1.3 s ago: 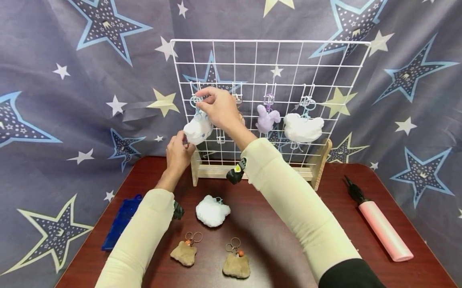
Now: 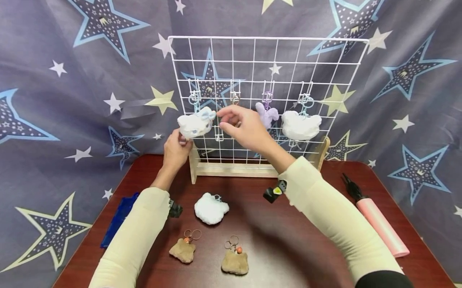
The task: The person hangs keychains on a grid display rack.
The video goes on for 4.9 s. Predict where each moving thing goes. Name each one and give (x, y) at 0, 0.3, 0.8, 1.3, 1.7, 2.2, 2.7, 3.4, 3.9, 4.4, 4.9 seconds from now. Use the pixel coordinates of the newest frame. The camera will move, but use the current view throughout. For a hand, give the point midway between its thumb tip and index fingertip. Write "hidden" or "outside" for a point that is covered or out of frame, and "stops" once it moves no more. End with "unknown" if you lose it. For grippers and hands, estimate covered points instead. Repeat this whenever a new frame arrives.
left hand: (184, 137) (184, 146) (207, 173) (213, 184) (214, 190) (211, 195) (211, 196) (214, 198) (217, 198) (217, 196) (215, 203)
right hand: (215, 121) (248, 125) (304, 129) (320, 146) (319, 160) (314, 163) stops

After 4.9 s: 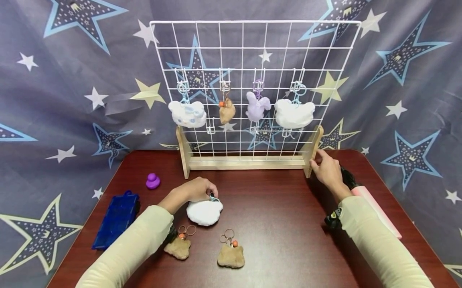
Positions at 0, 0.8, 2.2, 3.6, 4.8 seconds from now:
white plush keychain: (204, 212) (207, 215) (211, 211) (213, 189) (212, 161)
left hand: (208, 198) (208, 200) (214, 193) (210, 172) (203, 144)

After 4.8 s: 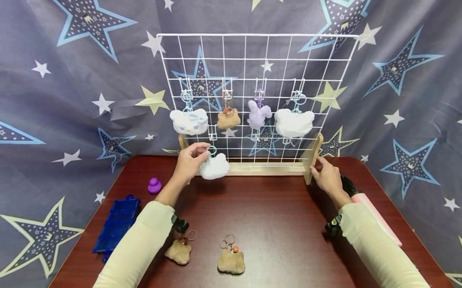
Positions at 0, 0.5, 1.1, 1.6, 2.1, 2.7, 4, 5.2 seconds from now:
white plush keychain: (214, 166) (215, 162) (214, 161) (213, 156) stops
left hand: (205, 150) (204, 144) (204, 143) (197, 148) (193, 163) (192, 192) (190, 234) (190, 223)

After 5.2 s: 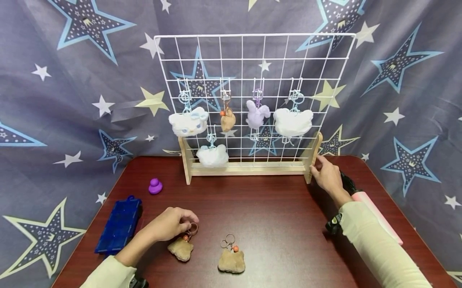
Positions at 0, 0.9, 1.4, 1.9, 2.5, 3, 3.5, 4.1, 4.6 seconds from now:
brown plush keychain with orange bead: (181, 249) (213, 218) (226, 202) (233, 190) (242, 181) (249, 170) (255, 162) (256, 157) (252, 155)
left hand: (190, 223) (205, 201) (218, 188) (230, 175) (239, 163) (246, 153) (250, 144) (249, 140) (244, 144)

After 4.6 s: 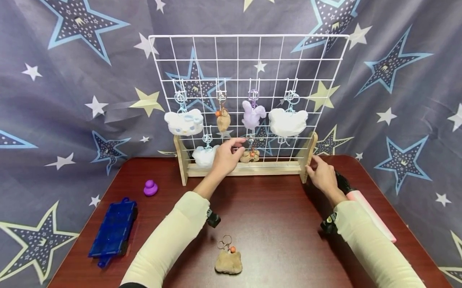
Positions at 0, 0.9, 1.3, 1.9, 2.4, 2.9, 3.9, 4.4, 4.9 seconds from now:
brown plush keychain with orange bead: (229, 262) (229, 262) (229, 262) (229, 262) (229, 262) (229, 262) (229, 260) (229, 255) (236, 236)
left hand: (240, 144) (224, 170) (219, 187) (219, 221) (223, 237) (223, 239) (225, 235) (230, 228) (237, 215)

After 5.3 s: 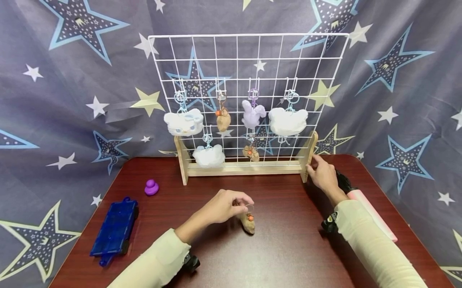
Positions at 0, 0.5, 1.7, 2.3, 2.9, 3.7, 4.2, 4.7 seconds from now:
brown plush keychain with orange bead: (247, 222) (255, 214) (281, 188) (287, 170) (289, 164) (284, 154) (280, 154) (280, 154)
left hand: (245, 206) (254, 197) (280, 169) (286, 153) (285, 145) (277, 145) (268, 157) (248, 168)

